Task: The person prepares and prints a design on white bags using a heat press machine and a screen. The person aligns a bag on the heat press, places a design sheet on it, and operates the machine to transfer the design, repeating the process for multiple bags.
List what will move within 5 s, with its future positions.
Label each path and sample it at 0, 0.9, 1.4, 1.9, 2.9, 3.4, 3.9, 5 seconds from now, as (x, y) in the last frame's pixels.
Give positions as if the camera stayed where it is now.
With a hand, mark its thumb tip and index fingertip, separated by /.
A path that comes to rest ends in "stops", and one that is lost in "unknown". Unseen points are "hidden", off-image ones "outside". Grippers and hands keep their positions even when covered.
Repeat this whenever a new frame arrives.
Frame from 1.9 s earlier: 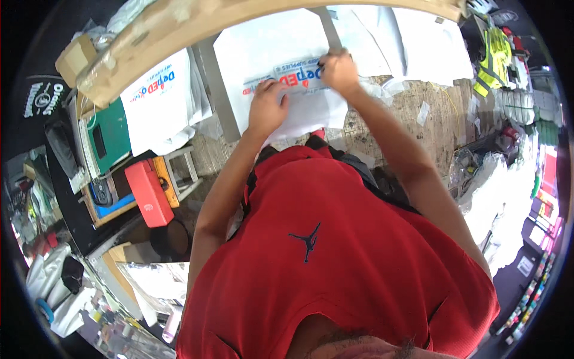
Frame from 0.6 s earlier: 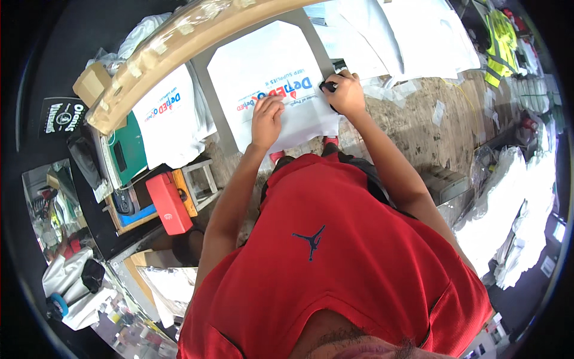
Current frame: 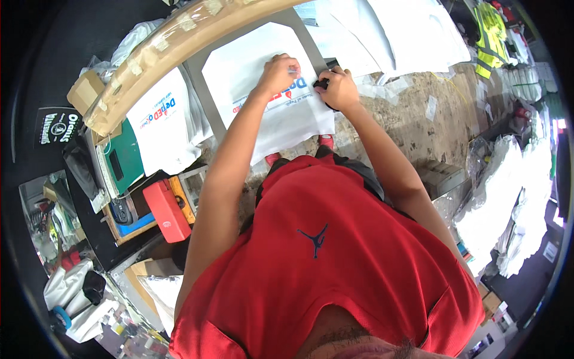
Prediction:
white tote bag: (267, 92) (267, 92) (267, 92) (267, 92) (147, 128) (159, 106) (161, 127) (161, 127)
white tote bag: hidden hidden hidden hidden hidden hidden (421, 27) (380, 96)
black cloth: (323, 86) (326, 87) (361, 70) (355, 54) stops
translucent transfer film: (280, 90) (264, 120) (232, 163) (243, 167) hidden hidden hidden hidden
left hand: (295, 75)/(294, 72) (245, 142)/(245, 139) (238, 184)/(230, 175) (230, 164)/(225, 163) (164, 177)/(165, 176) (179, 136)/(172, 151) (180, 151)/(178, 162) (367, 89)/(368, 95)
right hand: (318, 88)/(320, 79) (321, 86)/(324, 79) (348, 57)/(357, 50) (339, 124)/(339, 121) (186, 131)/(191, 123) (220, 135)/(225, 128) (397, 65)/(401, 62) (357, 143)/(348, 135)

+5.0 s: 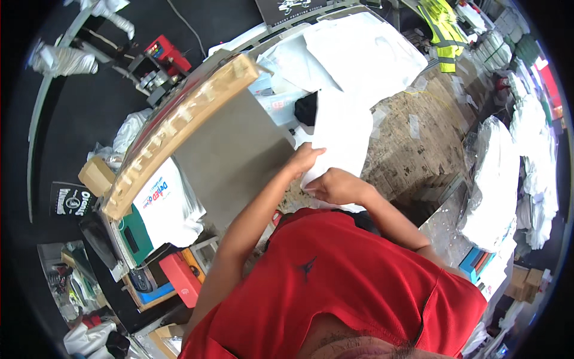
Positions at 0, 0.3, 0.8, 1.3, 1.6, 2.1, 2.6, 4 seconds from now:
white tote bag: (341, 144) (299, 154) (238, 168) (242, 161) (240, 160) (244, 166) (238, 168) (238, 168)
translucent transfer film: hidden hidden hidden hidden hidden (284, 106) hidden (233, 144)
left hand: (324, 142)/(330, 146) (276, 179)/(284, 180) (212, 183)/(213, 183) (212, 177)/(209, 180) (211, 177)/(207, 181) (216, 178)/(204, 176) (278, 172)/(254, 154) (271, 179)/(257, 162)
right hand: (320, 195)/(312, 190) (341, 153)/(345, 154) (288, 162)/(299, 156) (281, 149)/(289, 141) (279, 147)/(287, 140) (287, 117)/(293, 116) (297, 104)/(297, 88) (261, 146)/(255, 147)

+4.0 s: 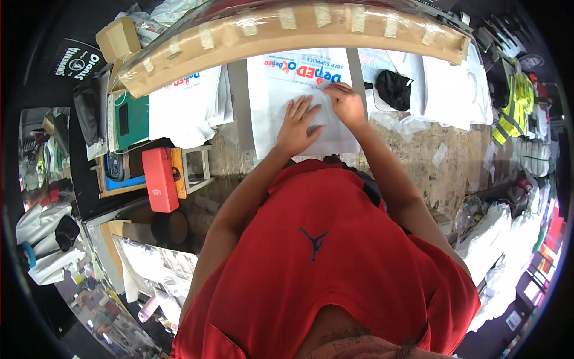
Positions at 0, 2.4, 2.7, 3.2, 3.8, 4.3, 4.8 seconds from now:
black cloth: (393, 90) (393, 90) (393, 90) (393, 90) (393, 90) (393, 90) (374, 84)
translucent transfer film: (303, 72) (303, 84) hidden hidden hidden hidden hidden
red heat press upper platen with handle: (291, 20) (291, 20) (300, 42) (312, 77) (302, 75) (304, 71) (283, 77)
left hand: (322, 129)/(317, 103) (319, 119)/(310, 97) (330, 187)/(340, 160) (325, 137)/(321, 90) (323, 119)/(317, 85) (317, 110)/(313, 87) (302, 109)/(299, 104)

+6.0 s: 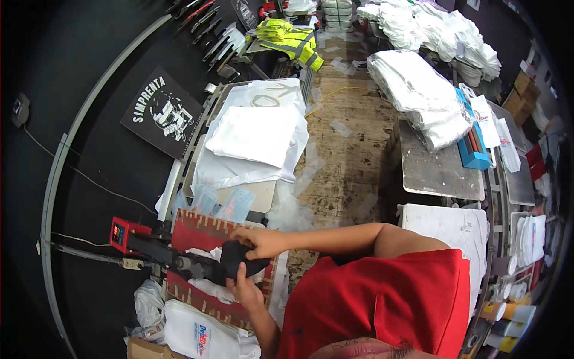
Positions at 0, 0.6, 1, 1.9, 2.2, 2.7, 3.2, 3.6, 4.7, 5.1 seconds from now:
black cloth: (241, 259) (234, 273) (219, 268) (240, 284) (249, 288) (245, 289) (243, 290) (235, 293) (295, 210) (290, 274)
red heat press upper platen with handle: (220, 267) (220, 267) (220, 267) (220, 267) (220, 267) (220, 267) (220, 267) (217, 277) (208, 289) (208, 289)
left hand: (242, 262)/(231, 255) (226, 274)/(214, 264) (220, 274)/(211, 268) (235, 288)/(228, 280) (197, 267)/(187, 282) (195, 262)/(193, 280) (193, 261)/(196, 269) (191, 265)/(195, 272) (277, 295)/(282, 291) (284, 297)/(289, 297)
right hand: (251, 258)/(229, 239) (252, 283)/(219, 260) (225, 261)/(222, 247) (249, 292)/(240, 286) (253, 293)/(241, 285) (249, 291)/(236, 283) (244, 289)/(233, 279) (236, 294)/(222, 283) (283, 201)/(285, 210) (296, 276)/(281, 273)

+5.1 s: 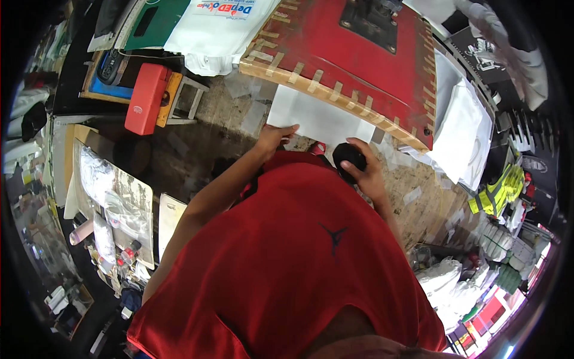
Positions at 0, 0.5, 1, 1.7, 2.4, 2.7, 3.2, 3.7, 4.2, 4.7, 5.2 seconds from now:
black cloth: (349, 160) (357, 132) (363, 113) (374, 95) (371, 108) (310, 65) (361, 81) (359, 75) (347, 72) (321, 69) (320, 81)
left hand: (297, 124)/(293, 128) (294, 137)/(295, 143) (313, 123)/(311, 116) (312, 128)/(312, 112) (291, 126)/(291, 115) (298, 130)/(299, 119) (284, 125)/(286, 117) (296, 120)/(298, 113) (306, 131)/(303, 126) (306, 141)/(304, 135) (301, 133)/(300, 128)
right hand: (341, 163)/(346, 143) (357, 95)/(356, 83) (365, 112)/(364, 102) (373, 103)/(372, 94) (365, 114)/(360, 103) (310, 73)/(306, 65) (352, 81)/(353, 75) (352, 75)/(351, 69) (342, 77)/(342, 70) (318, 75)/(318, 68) (318, 89)/(316, 80)

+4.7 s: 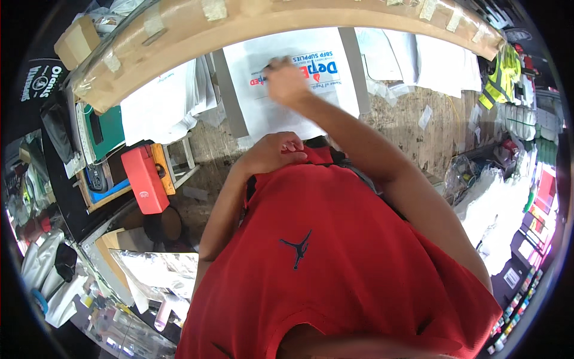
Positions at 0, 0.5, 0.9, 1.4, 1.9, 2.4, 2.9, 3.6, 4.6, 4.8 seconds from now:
black cloth: (273, 70) (279, 83) (273, 97) (317, 76) (266, 87) (321, 50) (388, 57) (421, 122) (392, 62) (392, 62)
translucent transfer film: (296, 74) (296, 74) (296, 74) (296, 74) (296, 74) (295, 72) (358, 52) (386, 108) hidden hidden
left hand: (300, 154)/(295, 147) (291, 149)/(287, 143) (259, 124)/(253, 112) (262, 117)/(256, 104) (254, 110)/(249, 96) (263, 114)/(255, 102) (262, 119)/(252, 107) (313, 96)/(284, 69) (255, 140)/(258, 132) (252, 139)/(255, 129)
right hand: (274, 79)/(270, 71) (282, 92)/(275, 85) (280, 99)/(274, 92) (313, 79)/(305, 73) (266, 98)/(258, 84) (313, 56)/(314, 43) (381, 51)/(388, 48) (414, 110)/(421, 109) (344, 120)/(341, 120) (330, 130)/(325, 132)

